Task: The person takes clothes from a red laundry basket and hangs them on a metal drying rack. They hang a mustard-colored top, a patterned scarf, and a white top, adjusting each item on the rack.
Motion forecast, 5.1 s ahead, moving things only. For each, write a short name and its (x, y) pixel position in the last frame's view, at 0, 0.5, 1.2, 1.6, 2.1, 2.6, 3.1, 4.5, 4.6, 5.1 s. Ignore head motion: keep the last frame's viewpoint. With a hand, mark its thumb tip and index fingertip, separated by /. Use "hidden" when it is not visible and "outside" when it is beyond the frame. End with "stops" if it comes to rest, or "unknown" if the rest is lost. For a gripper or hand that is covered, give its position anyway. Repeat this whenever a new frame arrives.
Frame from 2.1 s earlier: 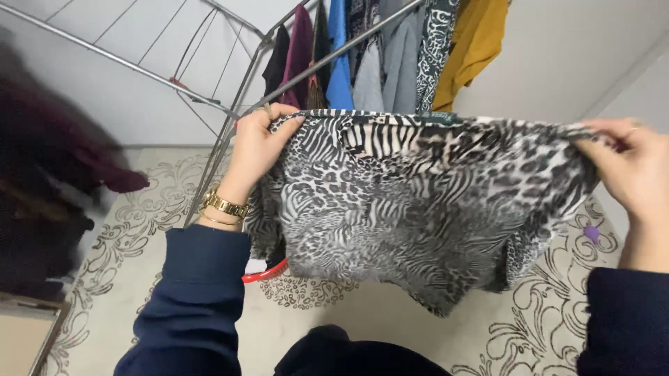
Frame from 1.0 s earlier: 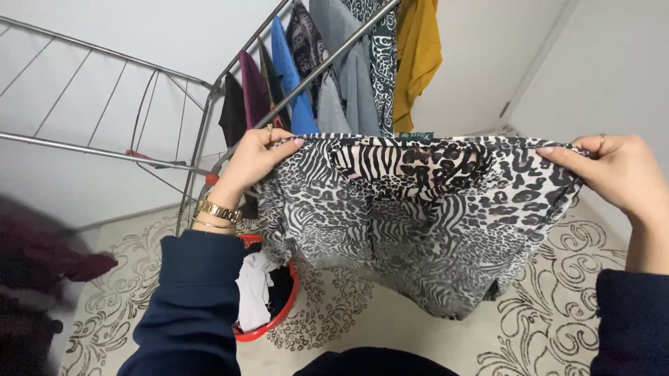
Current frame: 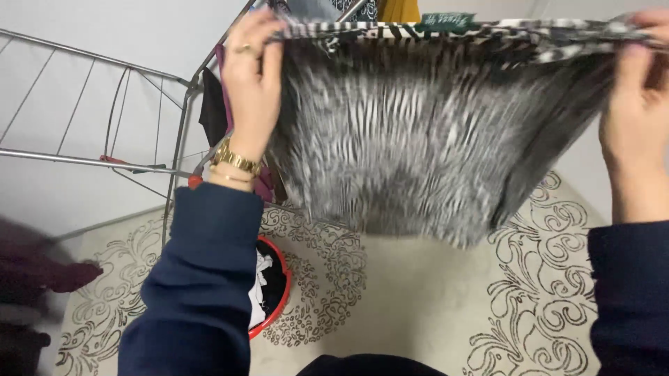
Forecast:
black and white animal-print blouse: (413, 131) (381, 235) (375, 233) (372, 207) (384, 217) (390, 220) (388, 210) (375, 127) (391, 124) (484, 72)
left hand: (273, 42)/(282, 27) (295, 228)/(278, 233) (290, 177)/(291, 178) (285, 155)/(287, 159) (309, 102)/(312, 112) (397, 104)/(397, 102) (427, 127)/(417, 110) outside outside unknown
right hand: (638, 41)/(632, 32) (474, 244)/(477, 253) (489, 185)/(491, 179) (501, 160)/(499, 166) (506, 106)/(500, 117) (458, 99)/(448, 110) (448, 93)/(441, 104) (326, 239)/(336, 212) (332, 221)/(341, 190) (428, 125)/(427, 106)

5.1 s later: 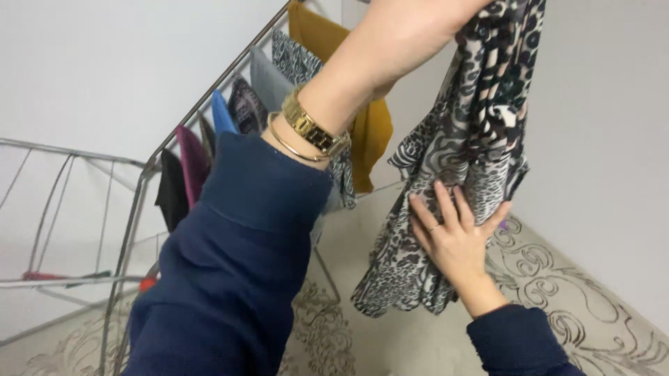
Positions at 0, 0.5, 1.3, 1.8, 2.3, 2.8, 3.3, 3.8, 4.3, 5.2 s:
black and white animal-print blouse: (465, 167) (507, 64) (418, 49) (378, 28) (381, 28) (392, 33) (398, 30) (392, 24) (390, 19) outside
right hand: (415, 219)/(412, 201) (467, 123)/(470, 102) (446, 56)/(448, 59) outside outside outside outside outside outside outside

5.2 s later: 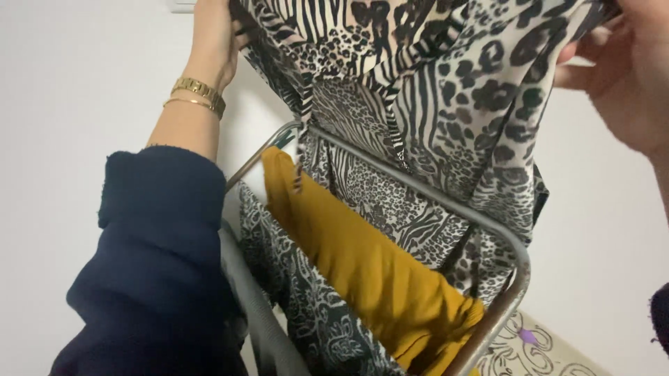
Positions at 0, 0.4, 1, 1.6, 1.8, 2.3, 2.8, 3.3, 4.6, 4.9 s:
black and white animal-print blouse: (408, 146) (390, 158) (371, 200) (377, 211) (370, 200) (386, 206) (388, 200) (402, 198) (394, 198) (441, 218)
left hand: outside (194, 28)/(198, 46) (254, 157)/(237, 170) (258, 159)/(250, 170) (259, 117)/(267, 121) (322, 151)/(332, 152) (347, 171)/(335, 157) (352, 180)/(343, 163) (440, 249)/(391, 271) (479, 229)/(447, 243)
right hand: outside/(572, 4) (514, 52)/(495, 72) (421, 256)/(414, 267) (425, 269)/(414, 274) (452, 225)/(454, 198) (448, 247)/(451, 247) (441, 250)/(470, 269) (443, 269)/(452, 240) (505, 262)/(502, 258) (549, 221)/(543, 219)

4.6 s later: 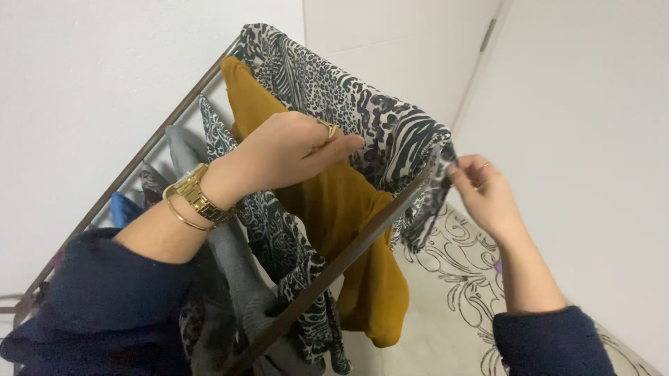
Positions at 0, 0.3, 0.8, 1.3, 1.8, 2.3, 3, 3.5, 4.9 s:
black and white animal-print blouse: (350, 110) (381, 123) (341, 86) (374, 130) (387, 122) (352, 96) (374, 131) (339, 95) (352, 105)
left hand: (355, 139)/(314, 162) (386, 115)/(367, 136) (433, 96)/(412, 111) (411, 73)/(386, 112) (396, 70)/(370, 107) (471, 100)/(471, 59) (362, 97)/(379, 100) (377, 130)/(435, 73) (395, 177)/(373, 187)
right hand: (449, 174)/(449, 171) (497, 134)/(494, 133) (471, 119)/(477, 114) (404, 197)/(405, 188) (560, 132)/(547, 120) (562, 93)/(558, 85) (527, 198)/(512, 157) (510, 117)/(507, 92) (460, 179)/(464, 156)

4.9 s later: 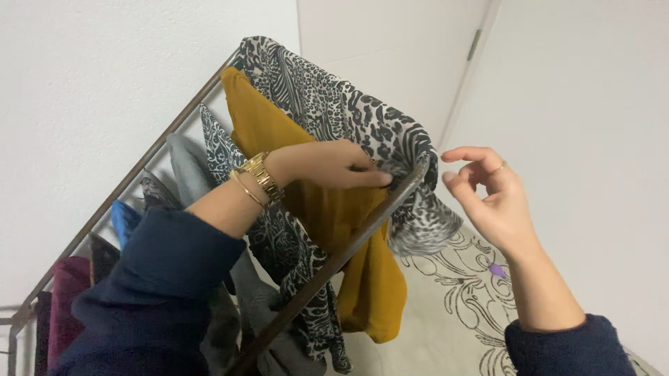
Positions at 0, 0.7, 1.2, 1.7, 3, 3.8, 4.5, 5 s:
black and white animal-print blouse: (345, 110) (365, 128) (364, 125) (362, 132) (351, 126) (357, 127) stops
left hand: (386, 176)/(366, 187) (355, 91)/(362, 83) (338, 75)/(345, 79) (364, 72)/(369, 95) (235, 55)/(245, 58) (212, 48)/(210, 53) (263, 72)/(253, 81) (280, 71)/(276, 87)
right hand: (447, 177)/(449, 155) (441, 158)/(437, 141) (503, 132)/(501, 125) (436, 214)/(435, 210) (432, 144)/(417, 132) (448, 158)/(431, 145) stops

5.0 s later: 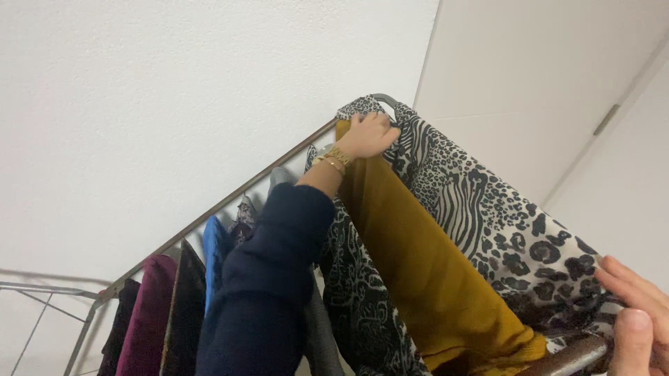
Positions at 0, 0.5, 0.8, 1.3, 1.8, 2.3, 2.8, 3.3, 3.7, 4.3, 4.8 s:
black and white animal-print blouse: (481, 214) (480, 213) (477, 215) (475, 210) (478, 211) (476, 209) (453, 221) (479, 230) (474, 216) (486, 227) (497, 232)
left hand: (395, 126)/(386, 141) (373, 97)/(366, 120) (351, 101)/(325, 107) (361, 96)/(363, 90) (384, 112)/(380, 132) (400, 110)/(379, 118) (372, 114)/(373, 121) (375, 115)/(370, 120) (356, 91)/(356, 107) (365, 115)/(381, 96) (357, 113)/(369, 121)
right hand: (639, 311)/(599, 274) (643, 311)/(600, 277) (639, 319)/(599, 283) (638, 316)/(600, 282) (634, 315)/(594, 281) (641, 307)/(597, 278) (610, 319)/(574, 296) (666, 373)/(664, 345) (647, 366)/(657, 365) (646, 373)/(661, 373) outside

